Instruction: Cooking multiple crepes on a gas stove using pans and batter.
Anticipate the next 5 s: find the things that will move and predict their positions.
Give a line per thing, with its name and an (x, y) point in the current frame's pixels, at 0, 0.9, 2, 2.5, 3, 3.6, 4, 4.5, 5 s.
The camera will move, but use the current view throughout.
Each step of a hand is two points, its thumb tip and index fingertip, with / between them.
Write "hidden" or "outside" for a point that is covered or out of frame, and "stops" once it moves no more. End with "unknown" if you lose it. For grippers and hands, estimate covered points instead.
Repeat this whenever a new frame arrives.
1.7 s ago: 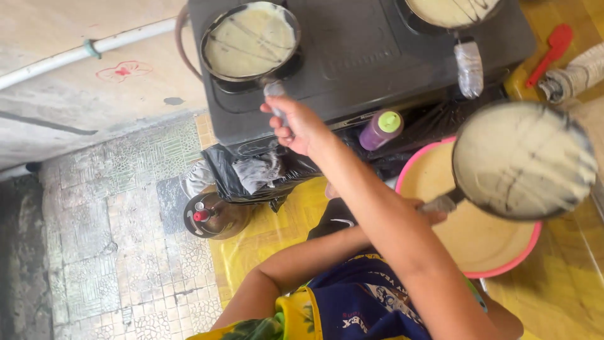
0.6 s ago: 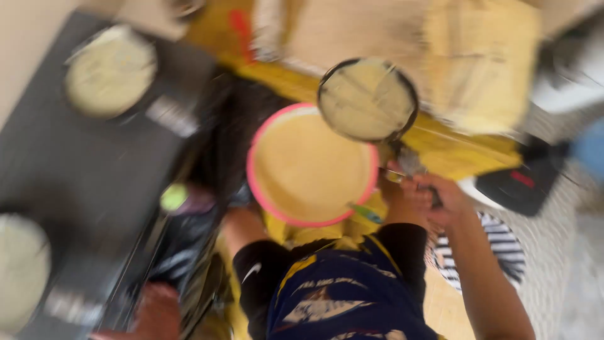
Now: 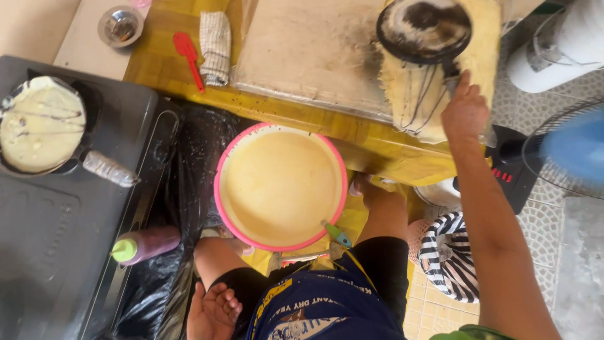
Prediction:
black crepe pan with wrapped handle: (424, 28) (47, 262) (266, 186) (175, 194) (33, 262) (242, 190) (242, 176) (228, 175) (229, 158)
purple squeeze bottle with green cap: (147, 245) hidden (299, 186) (243, 168) (145, 232) stops
ladle with green handle: (334, 232) (334, 232) (334, 232) (334, 232) (334, 232) (312, 188) (312, 191) (257, 189) (232, 203)
left hand: (195, 286)/(221, 289) (179, 318)/(165, 315) (274, 261)/(277, 266) (212, 295)/(215, 294) outside (239, 257)/(233, 274) (227, 235)/(216, 241) (222, 224)/(227, 240) (250, 233)/(256, 238)
right hand: (459, 102)/(470, 71) (200, 241)/(205, 227) (304, 214)/(320, 183) (236, 190)/(236, 154) (181, 252)/(181, 203) (348, 183)/(349, 183) (382, 187)/(382, 176) (344, 192)/(333, 174) (342, 200)/(324, 180)

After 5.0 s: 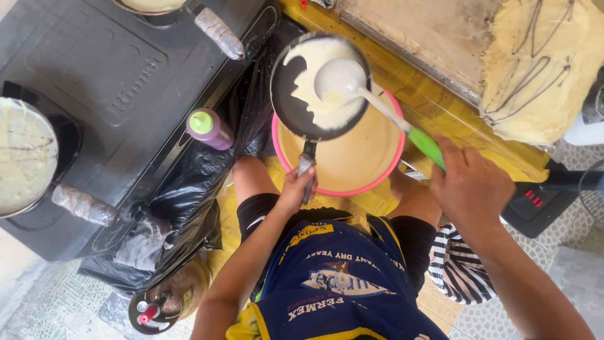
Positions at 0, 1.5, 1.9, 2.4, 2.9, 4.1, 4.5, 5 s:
black crepe pan with wrapped handle: (17, 157) (17, 157) (17, 157) (17, 157) (17, 157) outside outside outside
black crepe pan with wrapped handle: (320, 87) (380, 116) (338, 106) (338, 125) (314, 115) outside outside outside
ladle with green handle: (387, 113) (460, 110) (407, 154) (379, 175) (363, 182) hidden hidden hidden
left hand: (311, 169)/(314, 175) (329, 182)/(325, 192) (290, 158)/(271, 162) (283, 159)/(274, 167) (293, 177)/(285, 182) (70, 242)/(97, 244) outside outside
right hand: (447, 161)/(442, 135) (479, 172)/(491, 142) (419, 179)/(428, 169) (398, 193)/(395, 183) (364, 184)/(371, 172) (150, 167)/(143, 167) (92, 191)/(91, 188) (79, 190)/(90, 193)

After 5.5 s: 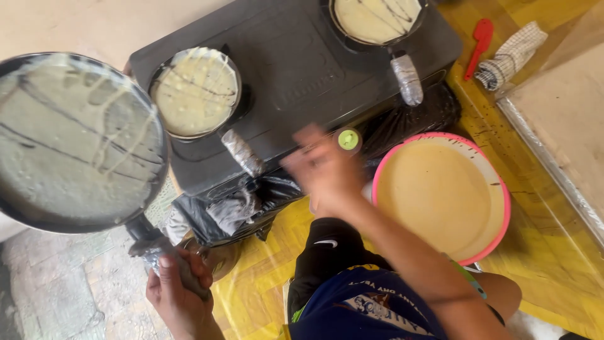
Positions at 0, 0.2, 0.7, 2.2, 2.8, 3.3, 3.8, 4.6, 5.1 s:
black crepe pan with wrapped handle: (71, 142) (167, 119) (325, 36) (378, 48) stops
black crepe pan with wrapped handle: (377, 13) (377, 13) (477, 17) outside (368, 143) (261, 154) (447, 236) (358, 148) (297, 136)
purple squeeze bottle with green cap: (347, 144) (347, 144) (347, 144) (347, 144) (346, 157) (345, 168) (491, 260) (465, 195) (406, 186)
left hand: (167, 257)/(184, 257) (214, 239)/(226, 239) (337, 104)/(339, 120) (427, 279)/(427, 300) (399, 295)/(398, 262) (295, 272)/(273, 265) (389, 297)/(378, 291) (340, 257)/(328, 249) (314, 275)/(298, 272)
right hand: (305, 157)/(315, 136) (428, 79)/(433, 82) (477, 109)/(455, 104) outside (405, 272)/(379, 257) (325, 176)/(359, 155) (482, 279)/(509, 256) (434, 207)/(463, 183) (370, 216)/(391, 192)

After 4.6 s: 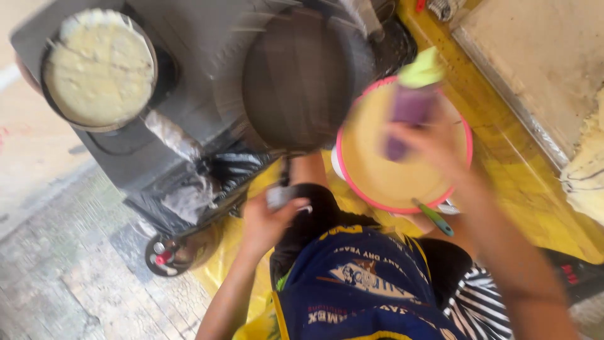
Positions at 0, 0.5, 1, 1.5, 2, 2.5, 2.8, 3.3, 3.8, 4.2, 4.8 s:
black crepe pan with wrapped handle: (296, 83) (221, 82) (384, 148) (399, 127) (402, 116) (421, 95) (432, 143) (451, 136) (459, 100) (452, 125) (461, 163)
purple squeeze bottle with green cap: (412, 109) (353, 113) (299, 117) stops
ladle with green handle: (432, 216) (432, 216) (451, 191) (477, 194) (497, 154) (493, 160) (488, 158) (532, 162) (556, 193) (554, 169) (541, 158)
left hand: (302, 203)/(291, 199) (278, 227)/(262, 228) (346, 205)/(328, 212) (352, 167)/(338, 169) (357, 156)/(348, 171) (381, 180)/(377, 185) (393, 169)/(381, 183) (381, 191)/(368, 191) (373, 188)/(370, 186) (383, 182)/(377, 197) (383, 215)/(374, 219)
right hand: (387, 132)/(412, 100) (332, 158)/(349, 129) (461, 202)/(460, 203) (505, 234)/(513, 217) (511, 211)/(526, 190) (521, 224)/(535, 201) (501, 214)/(518, 195) (514, 223)/(538, 210) (566, 277)/(583, 264) (546, 239)/(575, 229) (541, 229)/(556, 206)

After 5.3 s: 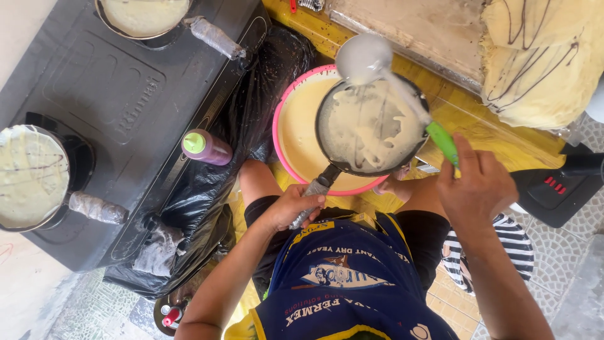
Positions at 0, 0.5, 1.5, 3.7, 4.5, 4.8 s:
black crepe pan with wrapped handle: (25, 178) (25, 178) (25, 178) (563, 34) (244, 83) (144, 191)
black crepe pan with wrapped handle: (372, 125) (364, 135) (341, 123) hidden (58, 184) (58, 184)
ladle with green handle: (408, 101) (401, 106) (378, 185) (403, 196) stops
left hand: (323, 199)/(321, 204) (312, 193)/(309, 203) (284, 171)/(275, 175) (196, 234)/(225, 252) (340, 200)/(326, 182) (231, 261)/(224, 260)
right hand: (454, 157)/(459, 132) (442, 161)/(448, 137) (388, 195)/(388, 186) (560, 123)/(590, 98) (336, 172)/(314, 186) (242, 181)/(244, 147)

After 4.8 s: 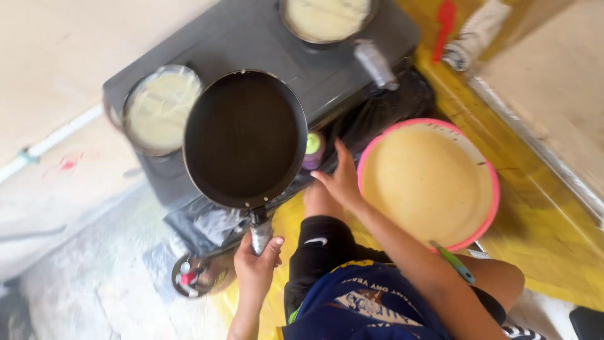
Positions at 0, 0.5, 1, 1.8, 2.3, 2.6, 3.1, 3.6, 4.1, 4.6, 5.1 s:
black crepe pan with wrapped handle: (245, 139) (348, 153) (462, 207) (201, 95) (395, 157) (413, 172) (433, 167) (428, 153) (451, 143) (475, 196) (488, 194)
purple squeeze bottle with green cap: (312, 150) (435, 181) (500, 254) (317, 142) (325, 142) stops
ladle with green handle: (451, 261) (451, 261) (451, 261) (451, 261) (444, 242) (487, 228) (506, 227) (519, 189) (514, 207) (510, 211) (535, 205)
left hand: (281, 236)/(272, 232) (335, 237)/(320, 238) (405, 262)/(393, 262) (263, 231)/(257, 225) (350, 235)/(331, 235) (363, 222)/(345, 226) (378, 200)/(357, 197) (376, 185)/(366, 199) (399, 214)/(396, 219) (412, 218)/(393, 225) (402, 234)/(389, 235)
right hand: (315, 172)/(333, 144) (408, 195)/(438, 163) (496, 257)/(523, 247) (306, 162)/(320, 131) (442, 249)/(448, 252) (497, 244)/(498, 245) (543, 276)/(548, 259) (544, 251)/(557, 229) (553, 277)/(563, 252) (528, 271)/(542, 254) (550, 277)/(567, 259)

